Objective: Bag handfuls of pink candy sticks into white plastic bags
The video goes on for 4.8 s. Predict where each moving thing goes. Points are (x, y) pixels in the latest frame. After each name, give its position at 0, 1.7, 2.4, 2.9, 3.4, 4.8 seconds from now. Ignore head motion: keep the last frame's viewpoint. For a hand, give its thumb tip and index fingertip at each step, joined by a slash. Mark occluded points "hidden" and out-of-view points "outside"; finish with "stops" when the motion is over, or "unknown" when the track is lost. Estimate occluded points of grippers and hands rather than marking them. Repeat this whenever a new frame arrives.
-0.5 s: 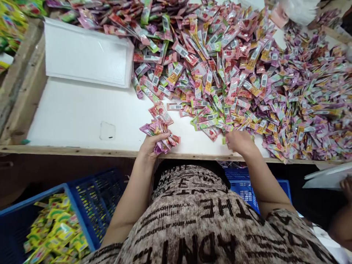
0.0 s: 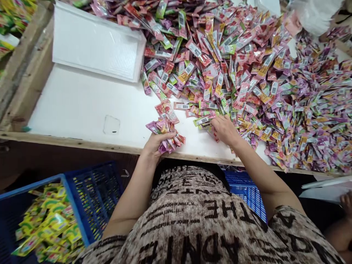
bunch of pink and purple candy sticks: (166, 135) (186, 135) (191, 131) (192, 139) (257, 157) hidden
white plastic bag: (98, 44) (98, 44) (98, 44) hidden hidden (181, 101)
left hand: (176, 136)/(174, 130) (200, 140)/(190, 127) (190, 139)/(189, 122) unknown
right hand: (214, 126)/(209, 125) (198, 134)/(193, 126) (187, 138)/(190, 128) (191, 152)/(195, 141) (243, 147)/(244, 141) (203, 141)/(206, 138)

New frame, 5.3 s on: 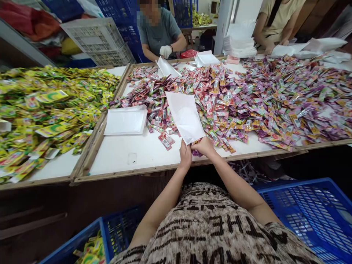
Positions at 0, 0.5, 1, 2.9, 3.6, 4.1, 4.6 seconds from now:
bunch of pink and purple candy sticks: (196, 150) (201, 159) (200, 162) hidden hidden hidden hidden
white plastic bag: (185, 117) (194, 126) (193, 137) hidden (192, 149) (193, 149) (193, 154)
left hand: (189, 142)/(188, 134) (198, 149)/(196, 141) (199, 158)/(199, 151) (190, 177)/(190, 176) (198, 175)/(202, 163) (203, 176)/(203, 164) (197, 177)/(200, 169)
right hand: (190, 147)/(193, 145) (202, 145)/(203, 144) (195, 163)/(200, 152) unknown

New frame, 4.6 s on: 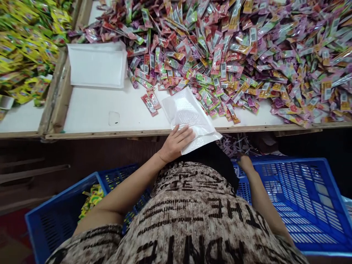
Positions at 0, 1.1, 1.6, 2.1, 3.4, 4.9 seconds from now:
white plastic bag: (190, 120) (181, 108) (194, 101) hidden hidden hidden
bunch of green, red and pink candy sticks: hidden hidden hidden hidden (195, 98) (131, 108)
left hand: (191, 145)/(196, 137) (175, 122)/(169, 129) unknown
right hand: (239, 147)/(242, 151) (196, 116)/(202, 111) (206, 122)/(202, 120) unknown

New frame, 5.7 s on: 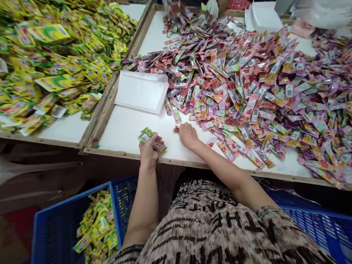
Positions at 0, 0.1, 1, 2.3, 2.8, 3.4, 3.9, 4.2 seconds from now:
bunch of green, red and pink candy sticks: (152, 139) (155, 139) (157, 139) (156, 139) (188, 141) (192, 146) (190, 150) (176, 143)
left hand: (159, 135)/(157, 135) (160, 135)/(158, 134) (164, 136)/(162, 134) (163, 135)/(162, 134) (193, 147)/(189, 139) (198, 155)/(196, 141) (199, 157)/(196, 143) (189, 145)/(185, 141)
right hand: (180, 131)/(181, 129) (184, 130)/(183, 129) (212, 148)/(208, 151) (203, 120)/(199, 120) (195, 138)/(199, 133) (195, 155)/(195, 141) (191, 149)/(187, 145) (201, 139)/(200, 140)

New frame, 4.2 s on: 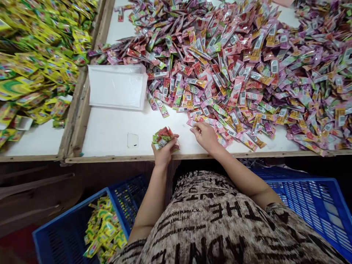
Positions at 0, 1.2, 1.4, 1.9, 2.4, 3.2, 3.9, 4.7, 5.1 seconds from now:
bunch of green, red and pink candy sticks: (164, 139) (158, 138) (158, 137) (167, 140) (203, 137) (169, 135) (150, 140) stops
left hand: (178, 138)/(173, 135) (167, 135)/(165, 133) (168, 136)/(165, 134) (179, 143)/(175, 136) (213, 149)/(207, 122) (181, 134)/(178, 132) (155, 138)/(156, 135) (156, 138)/(158, 134) (157, 138)/(156, 129)
right hand: (190, 131)/(190, 132) (210, 129)/(213, 126) (213, 140)/(213, 140) (246, 141)/(250, 138) (208, 135)/(201, 125) (274, 124)/(271, 123) (161, 90)/(156, 89) (230, 93)/(225, 82) (185, 72)/(191, 68)

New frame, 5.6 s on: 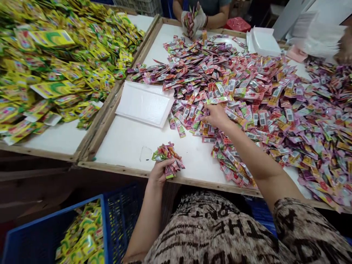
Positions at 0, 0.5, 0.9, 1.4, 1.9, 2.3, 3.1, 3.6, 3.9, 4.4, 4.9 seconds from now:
bunch of green, red and pink candy sticks: (168, 159) (168, 159) (167, 158) (167, 159) (168, 159) (166, 159) (168, 159) (169, 160) (169, 160) (195, 173) (190, 163)
left hand: (174, 160)/(175, 153) (174, 161)/(175, 157) (175, 161)/(175, 157) (174, 161)/(175, 156) (175, 162)/(176, 158) (175, 162)/(176, 157) (176, 163)/(176, 153) (176, 163)/(177, 152) (179, 164)/(178, 151) (208, 187)/(201, 160) (201, 170)/(194, 158)
right hand: (204, 119)/(206, 113) (196, 116)/(192, 112) (200, 137)/(197, 140) (187, 122)/(192, 116) (206, 126)/(208, 124) (209, 123)/(213, 120) (238, 126)/(239, 124) (224, 137)/(227, 138) (236, 138)/(239, 138) (198, 163)/(198, 161) (193, 174)/(193, 147)

